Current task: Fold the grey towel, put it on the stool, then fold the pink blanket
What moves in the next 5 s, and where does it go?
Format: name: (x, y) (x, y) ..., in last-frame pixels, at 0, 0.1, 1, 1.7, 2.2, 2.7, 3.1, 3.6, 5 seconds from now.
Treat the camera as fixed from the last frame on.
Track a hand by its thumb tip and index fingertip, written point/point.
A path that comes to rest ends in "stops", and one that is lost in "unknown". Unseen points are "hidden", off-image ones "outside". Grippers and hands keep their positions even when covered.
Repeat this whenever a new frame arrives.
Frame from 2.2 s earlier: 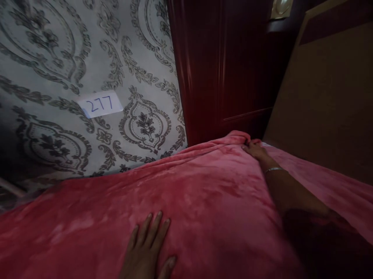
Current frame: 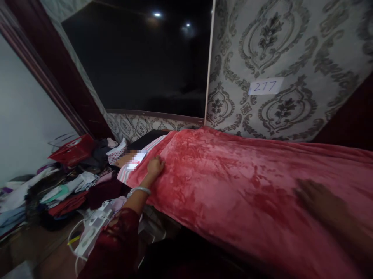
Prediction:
pink fleece blanket: (274, 190) (266, 192) (262, 193) (263, 193) (267, 193) (267, 194) (265, 192) (259, 185) (263, 187)
left hand: (163, 161)/(161, 159) (162, 160)/(160, 162) (149, 169)/(148, 173) (164, 158)/(163, 150) (203, 158)/(204, 158) (204, 158)/(204, 161) (204, 153)/(205, 156) (203, 152)/(204, 155) (211, 157)/(209, 158)

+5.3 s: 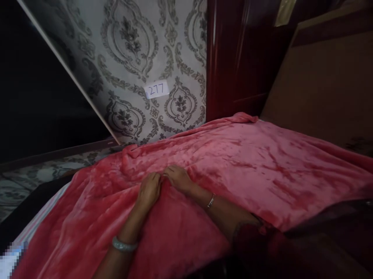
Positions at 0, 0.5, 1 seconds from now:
left hand: (159, 179)/(160, 182) (154, 178)/(153, 178) (151, 178)/(152, 178)
right hand: (163, 175)/(163, 178) (227, 153)/(221, 150) (228, 158)/(224, 146)

